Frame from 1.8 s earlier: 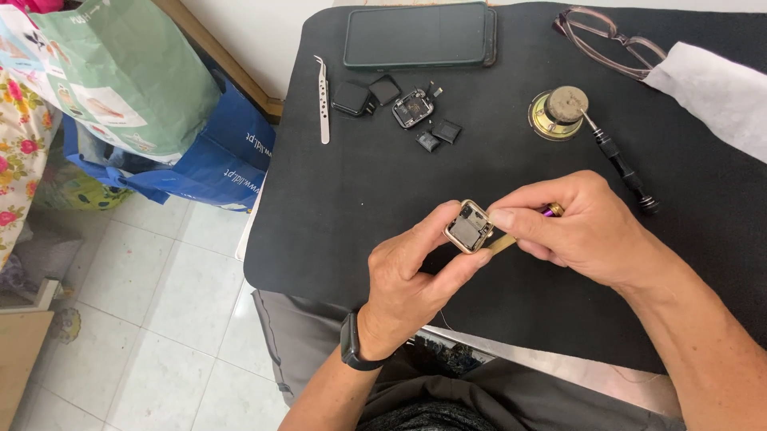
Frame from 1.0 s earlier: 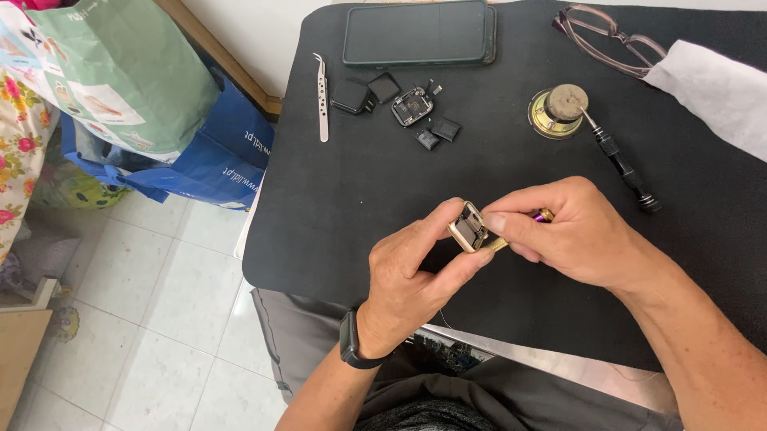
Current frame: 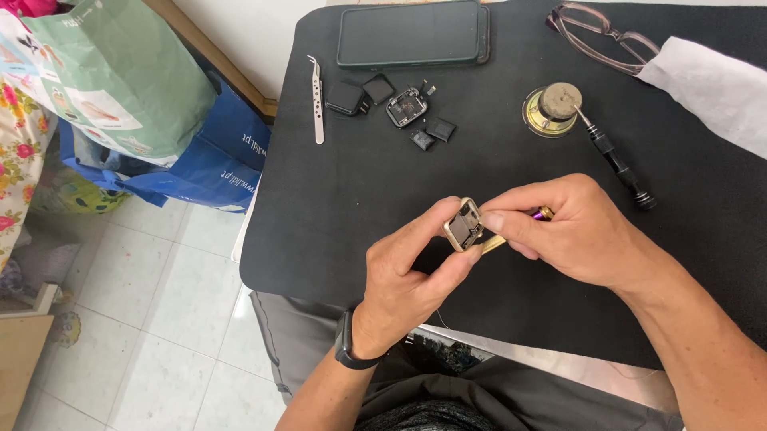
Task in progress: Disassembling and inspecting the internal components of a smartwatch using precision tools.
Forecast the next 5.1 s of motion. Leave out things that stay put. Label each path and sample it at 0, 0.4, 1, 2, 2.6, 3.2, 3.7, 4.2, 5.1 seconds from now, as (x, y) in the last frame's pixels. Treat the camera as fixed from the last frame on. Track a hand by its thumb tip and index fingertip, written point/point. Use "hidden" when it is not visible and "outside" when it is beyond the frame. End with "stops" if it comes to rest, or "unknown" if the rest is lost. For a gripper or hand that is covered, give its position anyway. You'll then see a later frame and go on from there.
open gold smartwatch case: (464, 225) (463, 222) (459, 218) (441, 231) (440, 238) (440, 240) (441, 239) hidden hidden
gold precision screwdriver with purple cap: (499, 239) (499, 238) (493, 230) (535, 221) (462, 244) (457, 245) (457, 243) hidden hidden
left hand: (473, 249)/(453, 202) (469, 244)/(457, 202) (445, 231)/(453, 188) (438, 243)/(436, 224) (429, 251)/(440, 234) (431, 254)/(442, 237) (432, 253)/(442, 237) (430, 248)/(443, 235) (428, 242)/(435, 253)
right hand: (490, 217)/(471, 228) (491, 217)/(475, 216) (486, 218)/(476, 213) (521, 210)/(517, 186) (470, 223)/(468, 221) (465, 226)/(461, 218) (460, 227)/(459, 217) (429, 226)/(450, 227) (423, 215)/(422, 224)

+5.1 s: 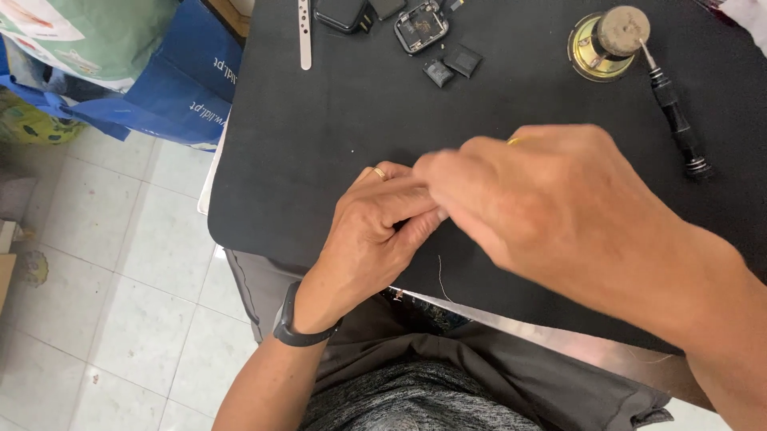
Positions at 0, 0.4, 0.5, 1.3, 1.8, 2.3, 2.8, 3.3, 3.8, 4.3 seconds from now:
gold precision screwdriver with purple cap: hidden hidden hidden hidden hidden (596, 133) (658, 119) (683, 116) (708, 173) (685, 167)
left hand: (448, 205)/(453, 219) (445, 205)/(459, 200) (435, 202)/(461, 202) (446, 203)/(453, 214) (446, 200)/(462, 180) (439, 186)/(449, 163) (508, 152)/(476, 154) (565, 126)/(557, 131) (512, 120)/(453, 138) (636, 23)/(600, 62)
right hand: (449, 172)/(448, 184) (476, 205)/(409, 198) (504, 220)/(401, 220) (485, 210)/(424, 192) (480, 188)/(440, 154) (606, 104)/(607, 47) (690, 92)/(710, 49) (713, 87)/(729, 41) (720, 113)/(707, 98) (689, 121)/(676, 117)

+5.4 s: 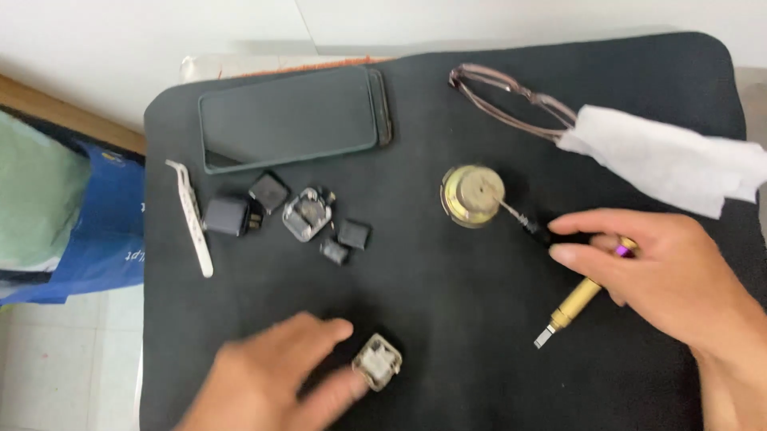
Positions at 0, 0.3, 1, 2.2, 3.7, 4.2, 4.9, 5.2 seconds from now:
open gold smartwatch case: (378, 362) (381, 361) (377, 365) (374, 403) (372, 426) stops
gold precision screwdriver with purple cap: (584, 293) (591, 291) (598, 250) (551, 288) outside outside outside outside
left hand: (361, 378)/(345, 323) (386, 376)/(357, 341) (379, 376)/(354, 350) (366, 404)/(357, 378) (361, 422)/(369, 401) (352, 423)/(368, 398) (362, 425)/(370, 403) (361, 420)/(370, 401)
right hand: (559, 252)/(551, 235) (581, 254)/(589, 213) (492, 181)/(519, 215) (540, 285)/(533, 246) (381, 418)/outside (383, 423)/(324, 410) (395, 423)/outside (385, 421)/(359, 417)

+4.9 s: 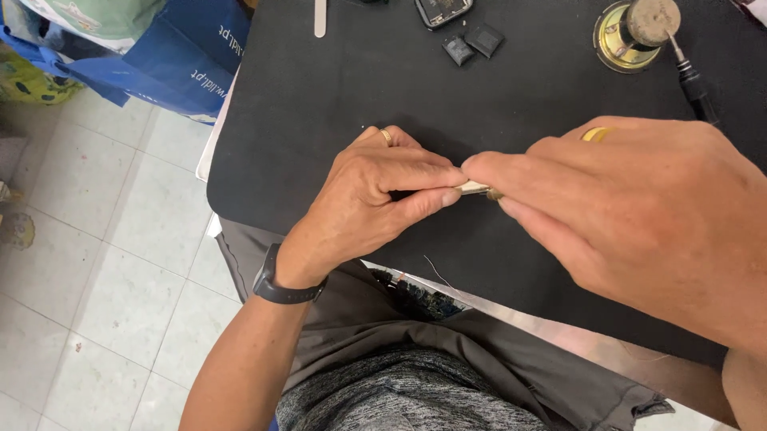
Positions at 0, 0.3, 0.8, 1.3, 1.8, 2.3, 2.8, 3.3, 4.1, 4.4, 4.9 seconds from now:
right hand: (510, 181)/(487, 178) (497, 180)/(475, 164) (496, 181)/(470, 159) (494, 173)/(473, 160) (493, 164)/(461, 158) (486, 171)/(458, 151) (497, 164)/(471, 165) (499, 175)/(457, 152) (505, 173)/(447, 144) (511, 191)/(427, 177) (506, 172)/(452, 159)

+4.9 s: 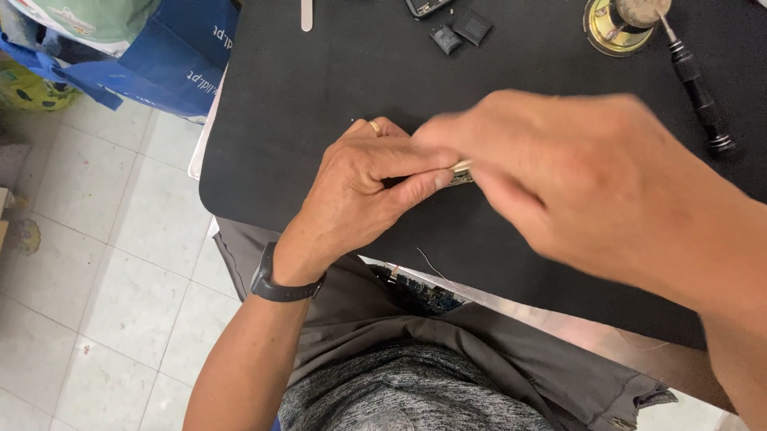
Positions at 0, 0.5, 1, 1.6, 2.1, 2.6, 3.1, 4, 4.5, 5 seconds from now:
right hand: (490, 157)/(434, 145) (470, 139)/(440, 130) (464, 140)/(440, 123) (487, 158)/(421, 137) (446, 125)/(481, 144) (474, 156)/(436, 144) (503, 175)/(435, 162) (469, 160)/(427, 151) (449, 153)/(466, 127) (469, 142)/(453, 149)

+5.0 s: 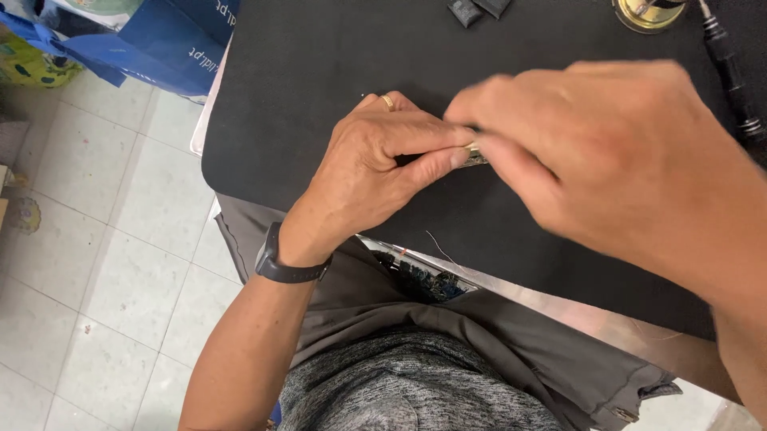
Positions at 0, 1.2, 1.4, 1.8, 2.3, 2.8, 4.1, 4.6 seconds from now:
gold precision screwdriver with purple cap: hidden hidden hidden (522, 128) (507, 142) (531, 127) hidden (528, 121)
left hand: (466, 151)/(479, 143) (464, 155)/(477, 147) (463, 151)/(475, 146) (462, 151)/(475, 149) (463, 152)/(476, 144) (467, 154)/(476, 142) (469, 147)/(469, 159) (464, 149)/(478, 140)
right hand: (490, 117)/(473, 124) (510, 109)/(479, 116) (493, 96)/(496, 95) (482, 111)/(480, 89) (480, 160)/(447, 95) (512, 107)/(481, 102) (478, 110)/(494, 119) (485, 106)/(485, 90)

